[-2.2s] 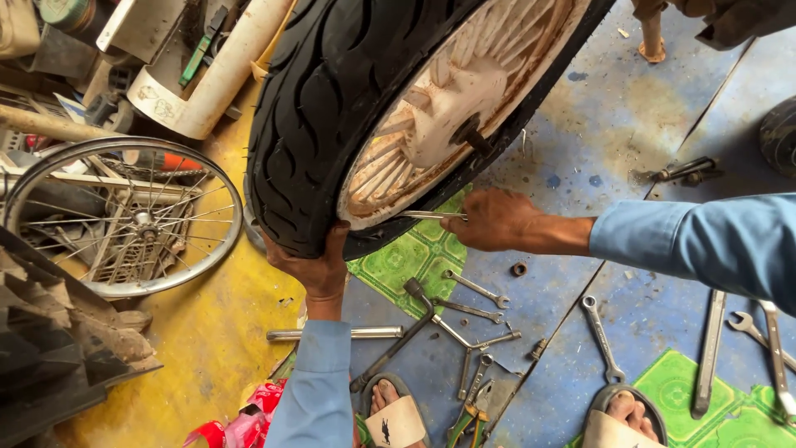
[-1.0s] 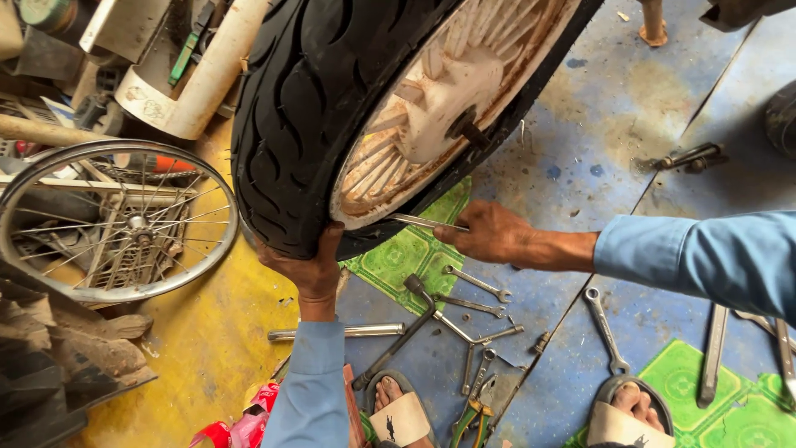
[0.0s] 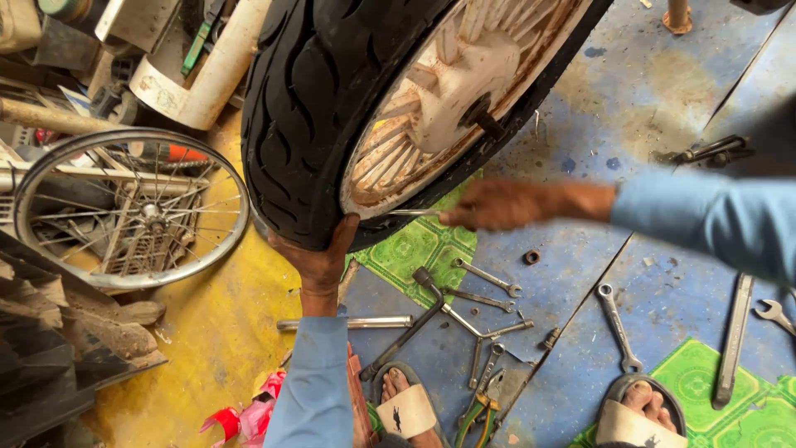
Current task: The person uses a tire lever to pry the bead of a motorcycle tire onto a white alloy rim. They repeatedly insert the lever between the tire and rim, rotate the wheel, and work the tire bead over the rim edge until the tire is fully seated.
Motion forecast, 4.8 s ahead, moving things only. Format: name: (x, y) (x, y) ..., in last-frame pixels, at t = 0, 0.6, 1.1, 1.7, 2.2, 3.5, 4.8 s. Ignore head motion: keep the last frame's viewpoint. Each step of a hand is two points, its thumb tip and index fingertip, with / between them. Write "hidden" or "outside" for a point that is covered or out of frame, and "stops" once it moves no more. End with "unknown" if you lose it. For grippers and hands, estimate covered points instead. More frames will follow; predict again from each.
white alloy wheel with black tire: (413, 95) (409, 91) (411, 93) (426, 85) (427, 98) (450, 67) (459, 82)
flat steel tire lever: (435, 213) (376, 260) (395, 241) (473, 271) (512, 272) stops
left hand: (353, 219)/(286, 204) (345, 216)/(276, 190) (348, 210)/(298, 171) (356, 217)/(302, 174) (365, 167)/(289, 59) (367, 149)/(303, 77) (378, 132)/(260, 55)
right hand: (442, 216)/(479, 234) (370, 273)/(369, 283) (393, 260)/(392, 253) (472, 295)/(485, 262) outside (473, 149)/(531, 70) (498, 176)/(515, 139)

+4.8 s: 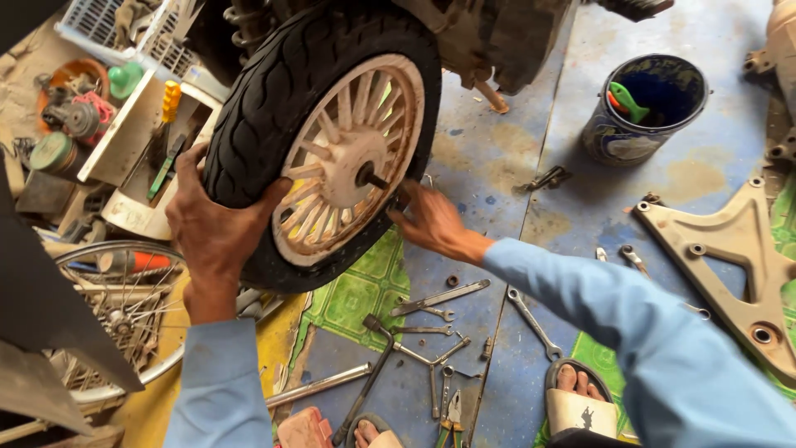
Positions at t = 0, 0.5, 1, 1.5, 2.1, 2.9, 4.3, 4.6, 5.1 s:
white alloy wheel with black tire: (330, 149) (330, 149) (322, 149) (324, 149) (323, 152) (321, 160) (355, 184) (392, 57) (388, 102)
flat steel tire lever: (602, 255) (602, 255) (613, 303) (572, 257) (425, 95) (282, 138) hidden (316, 174) (319, 170)
left hand: (286, 181)/(212, 152) (288, 176)/(227, 154) (286, 176)/(227, 145) (296, 166)/(224, 143) (288, 189)/(219, 169) (291, 224)/(257, 185) (297, 241)/(271, 213) (303, 238)/(278, 212) (305, 233)/(281, 206)
right hand: (396, 216)/(403, 190) (555, 214)/(560, 203) (604, 321)/(630, 321) (577, 273)/(590, 278) (471, 102)/(480, 89) (395, 98)/(382, 88) (314, 154)/(319, 148) (341, 146)/(333, 147) (336, 195)/(343, 174)

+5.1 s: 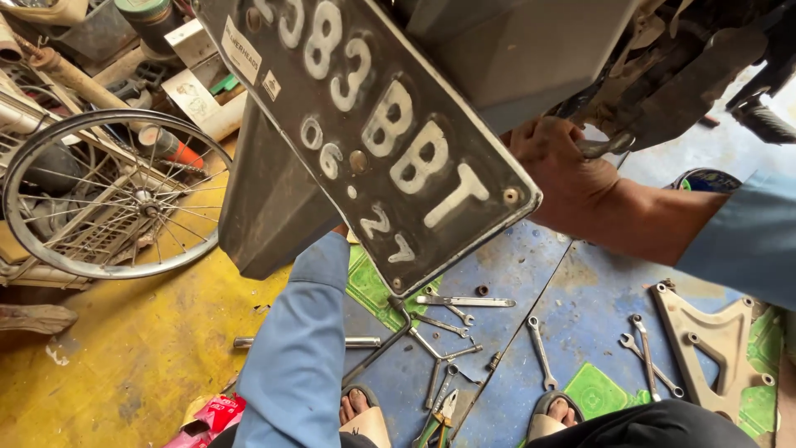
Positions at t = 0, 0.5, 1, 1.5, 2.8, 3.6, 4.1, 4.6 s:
white alloy wheel with black tire: (547, 114) (523, 145) (469, 142) (492, 140) (460, 137) (497, 136) (488, 126) (507, 128)
flat steel tire lever: (466, 301) (466, 301) (466, 301) (466, 301) (466, 301) (460, 308) (717, 206) (617, 206)
flat steel tire lever: (597, 148) (589, 91) (596, 185) (600, 248) (594, 320) (596, 329) stops
left hand: (414, 194)/(387, 160) (404, 191)/(377, 159) (422, 195)/(397, 157) (451, 167)/(419, 109) (399, 191)/(372, 167) (484, 123)/(420, 102) (459, 125)/(398, 106) (483, 119)/(423, 97)
right hand: (519, 173)/(536, 158) (621, 106)/(629, 77) (612, 94)/(617, 74) (600, 256)/(605, 251) (592, 321)/(584, 314) (476, 313)/(473, 302) (718, 228)/(719, 220) (707, 189)/(704, 193)

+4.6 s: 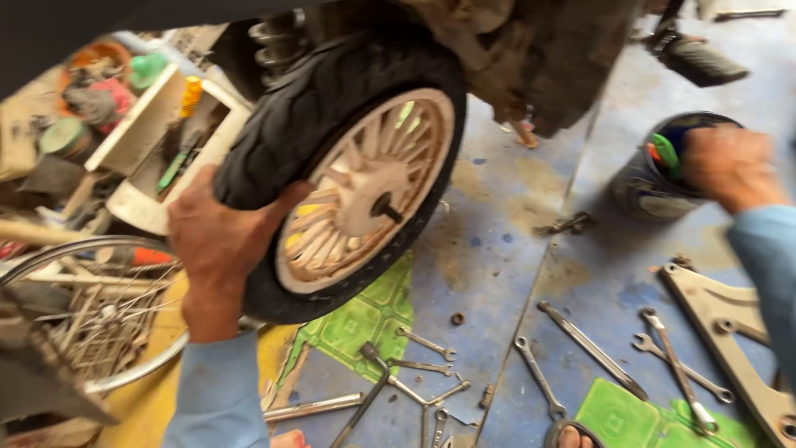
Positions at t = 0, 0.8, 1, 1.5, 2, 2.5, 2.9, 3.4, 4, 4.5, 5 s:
white alloy wheel with black tire: (348, 180) (339, 193) (340, 192) (340, 190) (339, 191) stops
flat steel tire lever: (564, 200) (383, 247) (380, 249) (366, 263) (366, 304) (343, 321) (349, 311) (380, 287) (403, 242) (390, 251) (390, 281)
left hand: (303, 188)/(240, 182) (286, 282)/(235, 250) (287, 288)/(253, 262) (287, 290)/(260, 267) (288, 287)/(257, 261) (291, 284)/(260, 264) (282, 273)/(248, 252) (277, 276)/(210, 280) (360, 296)/(353, 268) (364, 304)/(353, 288) (308, 298)/(254, 274)
right hand: (685, 141)/(686, 144) (414, 241)/(420, 239) (410, 246)/(415, 239) (401, 262)/(401, 260) (380, 321)/(397, 334) (347, 351)/(344, 340) (356, 333)/(361, 331) (400, 300)/(400, 296) (417, 244)/(424, 242) (404, 256)/(419, 250) (397, 291)/(404, 298)

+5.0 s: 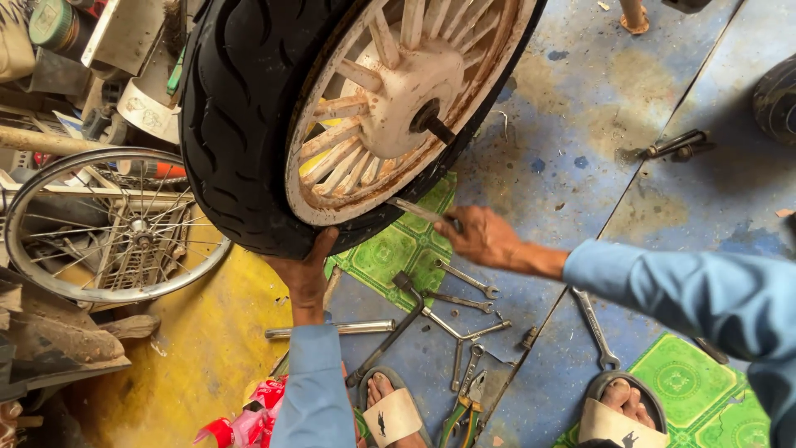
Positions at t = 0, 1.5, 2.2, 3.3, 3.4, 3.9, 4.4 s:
white alloy wheel with black tire: (363, 100) (373, 85) (376, 83) (373, 80) (372, 80) (371, 84) (369, 86)
flat steel tire lever: (433, 218) (608, 227) (665, 260) stops
left hand: (335, 229)/(272, 200) (317, 219)/(280, 196) (297, 203)/(235, 165) (319, 138)/(194, 75) stops
right hand: (438, 224)/(446, 231) (604, 236)/(624, 244) (363, 192)/(349, 173) (328, 185)/(335, 187) (326, 181)/(330, 181) (330, 182)/(341, 186) (338, 181)/(340, 183)

